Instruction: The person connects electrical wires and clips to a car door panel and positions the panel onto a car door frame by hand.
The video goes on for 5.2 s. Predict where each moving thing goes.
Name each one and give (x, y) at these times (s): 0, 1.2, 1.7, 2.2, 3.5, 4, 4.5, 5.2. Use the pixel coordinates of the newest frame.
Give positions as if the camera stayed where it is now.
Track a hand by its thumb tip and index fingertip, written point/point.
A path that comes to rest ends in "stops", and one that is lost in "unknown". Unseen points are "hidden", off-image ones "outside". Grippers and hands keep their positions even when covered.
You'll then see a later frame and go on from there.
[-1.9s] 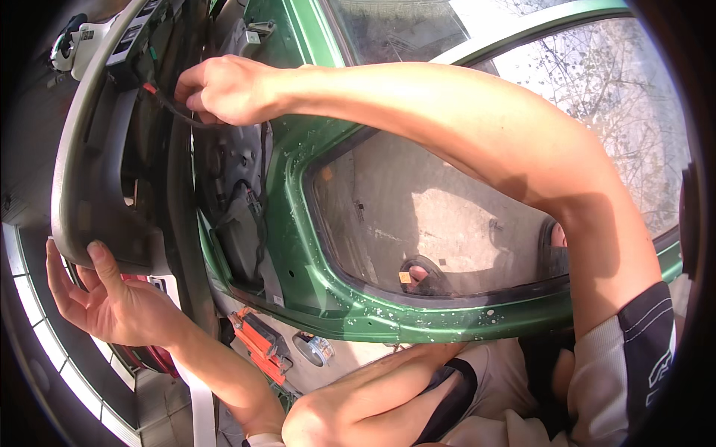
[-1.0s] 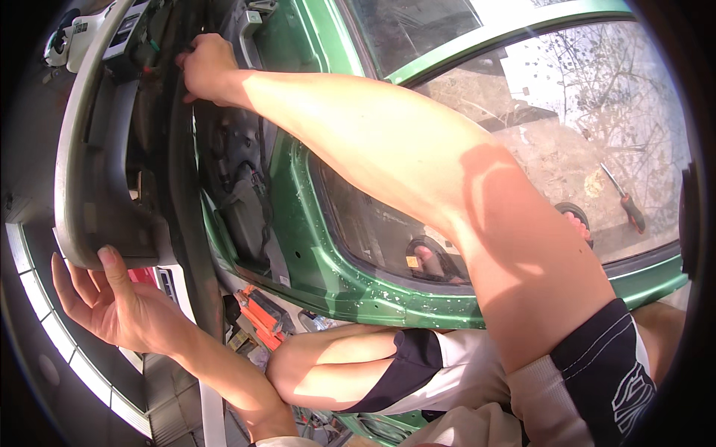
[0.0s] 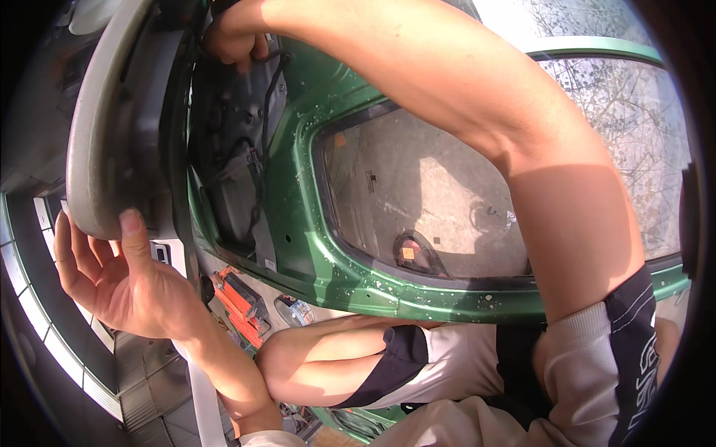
gray car door trim panel: (129, 129) (132, 119) (144, 122) (209, 98) (256, 159) (265, 171) (264, 160) (230, 138)
left hand: (122, 213)/(69, 218) (135, 222)/(74, 228) (142, 224)/(88, 233) (238, 187)/(158, 199) (454, 199)/(372, 185) (348, 208)/(351, 147) (332, 216)/(356, 116) (257, 278)/(253, 198)
right hand: (235, 71)/(240, 58) (216, 44)/(218, 27) (179, 73)/(177, 65) (230, 22)/(223, 23) outside outside outside outside

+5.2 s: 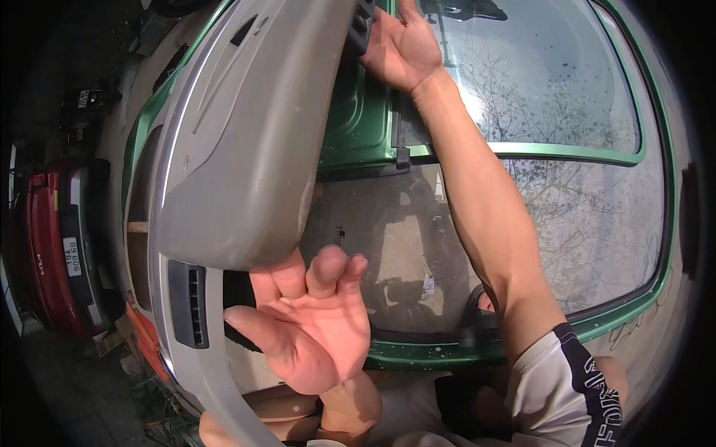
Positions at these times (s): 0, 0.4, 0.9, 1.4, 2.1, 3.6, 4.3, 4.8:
gray car door trim panel: (224, 151) (244, 100) (249, 99) (281, 104) (241, 81) (220, 175) (241, 155) (234, 153)
left hand: (223, 314)/(240, 224) (209, 333)/(182, 201) (206, 313)/(210, 198) (238, 275)/(248, 185) (186, 311)/(186, 179) (381, 234)/(366, 204) (151, 201)/(140, 195) (121, 193)/(122, 193)
right hand: outside outside/(332, 12) outside outside (303, 16)/outside (406, 113)/(402, 82) (345, 106)/(342, 76) (322, 88)/(321, 59)

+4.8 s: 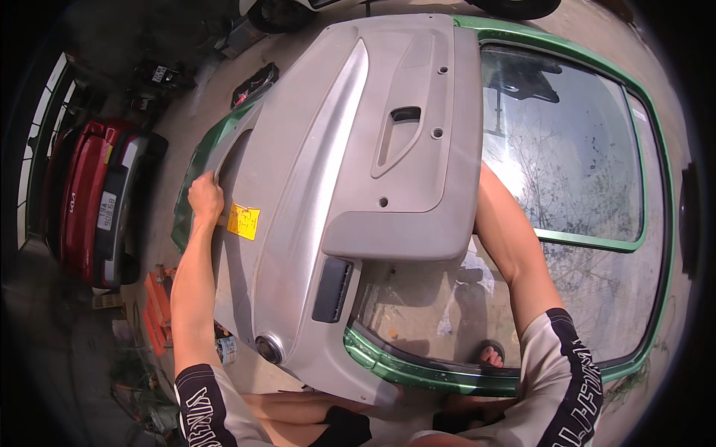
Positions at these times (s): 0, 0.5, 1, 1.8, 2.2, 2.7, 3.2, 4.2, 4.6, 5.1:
gray car door trim panel: (336, 184) (344, 177) (349, 180) (323, 193) (331, 184) (346, 172) (346, 171) (344, 172) (335, 178) (326, 182)
left hand: (215, 178)/(214, 178) (235, 164)/(234, 159) (232, 162)/(231, 155) (210, 183)/(214, 175) (228, 173)/(230, 160) (248, 147)/(245, 139) (332, 214)/(331, 185) (425, 228)/(420, 217) (402, 162)/(397, 135) (396, 139)/(398, 117)
right hand: (417, 158)/(419, 134) (418, 132)/(419, 106) (483, 145)/(473, 116) (433, 190)/(453, 193) (446, 163)/(460, 170) (463, 124)/(476, 136) (461, 129)/(472, 141) (472, 137)/(463, 159) (456, 146)/(465, 153) (463, 150)/(464, 151)

